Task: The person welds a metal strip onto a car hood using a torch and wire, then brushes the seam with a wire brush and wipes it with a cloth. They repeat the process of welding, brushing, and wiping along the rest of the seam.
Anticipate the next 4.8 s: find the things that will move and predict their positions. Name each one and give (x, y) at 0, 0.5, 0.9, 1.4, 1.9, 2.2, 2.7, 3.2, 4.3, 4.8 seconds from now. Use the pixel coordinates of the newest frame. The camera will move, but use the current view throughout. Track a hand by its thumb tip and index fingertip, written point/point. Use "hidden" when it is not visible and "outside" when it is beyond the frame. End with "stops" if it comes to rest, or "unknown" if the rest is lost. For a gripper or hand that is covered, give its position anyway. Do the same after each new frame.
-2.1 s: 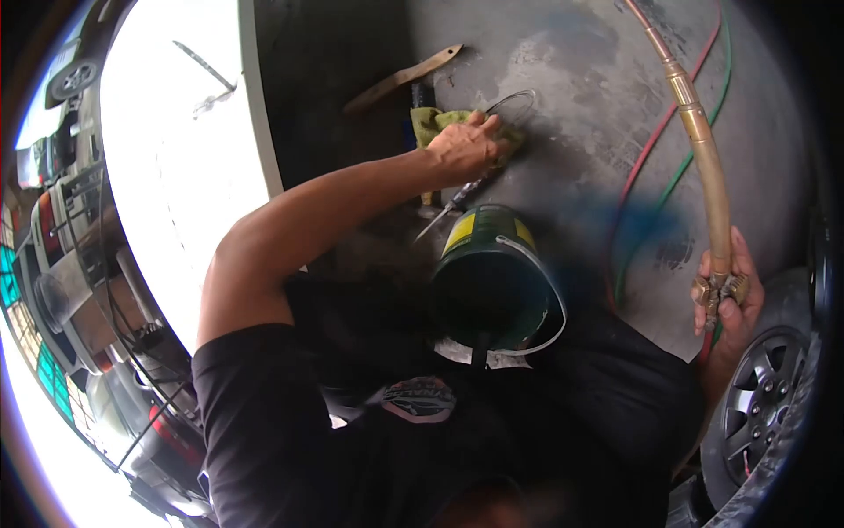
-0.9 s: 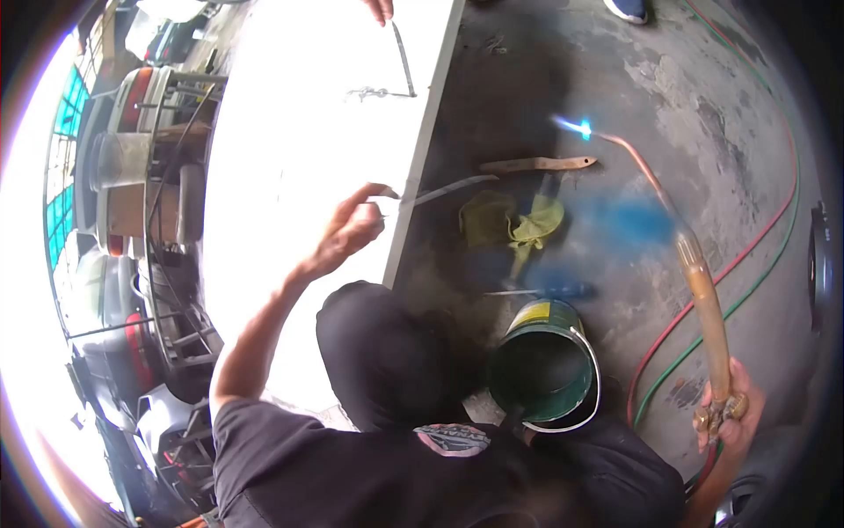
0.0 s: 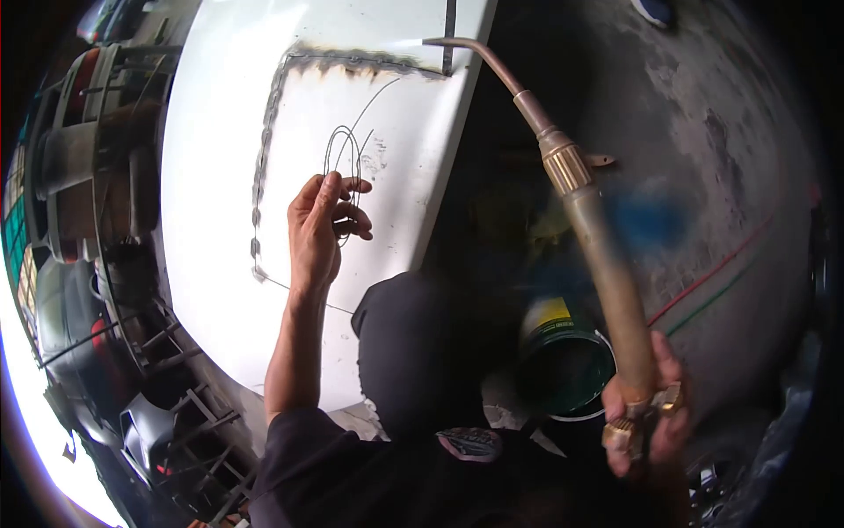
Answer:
brass gas welding torch: (589, 224) (513, 199) (525, 199) (495, 211) (508, 204) (505, 201) (537, 202) (531, 185) stops
coil of welding wire: (344, 172) (336, 166) (349, 157) (464, 64) (460, 39) (460, 44) (414, 82) (345, 148) (366, 152) (368, 147)
left hand: (332, 175)/(348, 197) (327, 167)/(349, 189) (339, 158)/(356, 181) (423, 74)/(461, 47) (429, 57)/(451, 37) (433, 64)/(453, 39) (420, 101)/(420, 68) (337, 146)/(351, 171) (347, 140)/(375, 158) (349, 139)/(374, 158)
right hand: (686, 409)/(650, 318) (600, 349)/(554, 281) (611, 328)/(570, 272) (598, 372)/(561, 297) (607, 369)/(570, 292) (604, 368)/(570, 291) (637, 362)/(599, 289) (619, 304)/(583, 252) (602, 290)/(574, 241) (602, 291)/(573, 243)

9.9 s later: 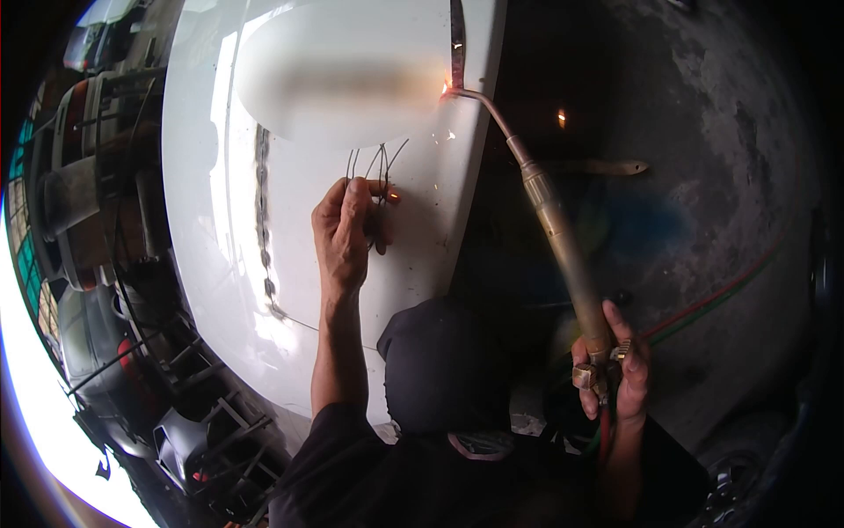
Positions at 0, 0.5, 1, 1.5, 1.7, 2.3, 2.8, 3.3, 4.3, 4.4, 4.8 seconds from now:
brass gas welding torch: (554, 227) (555, 227) (556, 227) (776, 292) (790, 305) (781, 291) (782, 297) (786, 307) (782, 302) (782, 300) (780, 279)
coil of welding wire: (369, 180) (374, 187) (374, 187) (568, 205) (602, 198) (628, 202) stops
wooden-handled wire brush: (591, 166) (591, 166) (591, 166) (591, 166) (591, 166) (591, 166) (591, 166) (591, 166) (321, 179) (336, 160) (372, 123)
thin dark metal strip: (458, 41) (458, 41) (458, 41) (458, 41) (458, 41) (483, 56) (465, 45) hidden hidden hidden hidden
left hand: (354, 179)/(373, 210) (355, 179)/(384, 198) (355, 180)/(380, 205) (560, 253)/(537, 232) (591, 234)/(592, 204) (464, 38)/(489, 18) outside (602, 137)/(598, 126) (326, 240)/(329, 187) (326, 227)/(327, 175) (334, 169)/(335, 146)

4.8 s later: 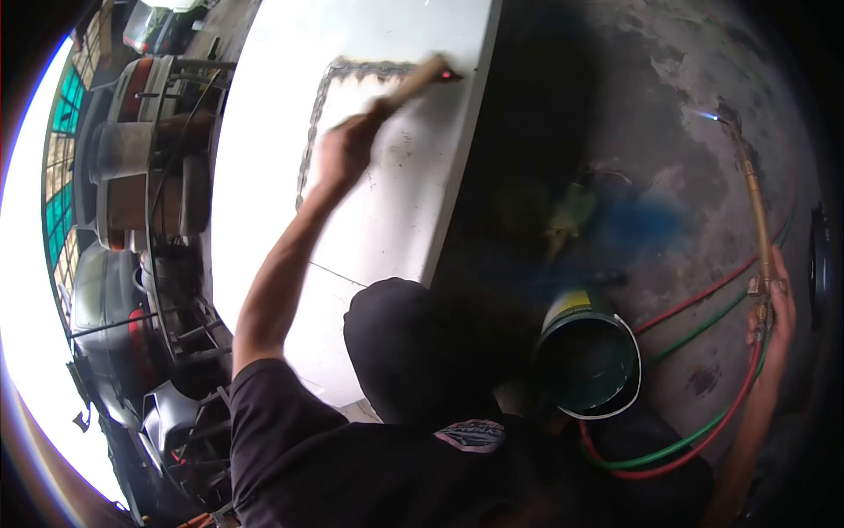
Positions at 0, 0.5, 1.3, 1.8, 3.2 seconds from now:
brass gas welding torch: (757, 198) (756, 169) (770, 187) (783, 218) (768, 182)
wooden-handled wire brush: (400, 95) (350, 100) (441, 91) (575, 106) (582, 127)
yellow-green cloth: (570, 211) (570, 211) (570, 211) (570, 211) (463, 75)
left hand: (369, 118)/(372, 105) (351, 120)/(359, 101) (404, 116)/(406, 95) (546, 137)/(549, 115) (456, 81)/(454, 71)
right hand: (776, 279)/(772, 247) (783, 270)/(779, 232) (792, 290)/(790, 248) (798, 298)/(792, 256) (791, 283)/(788, 248)

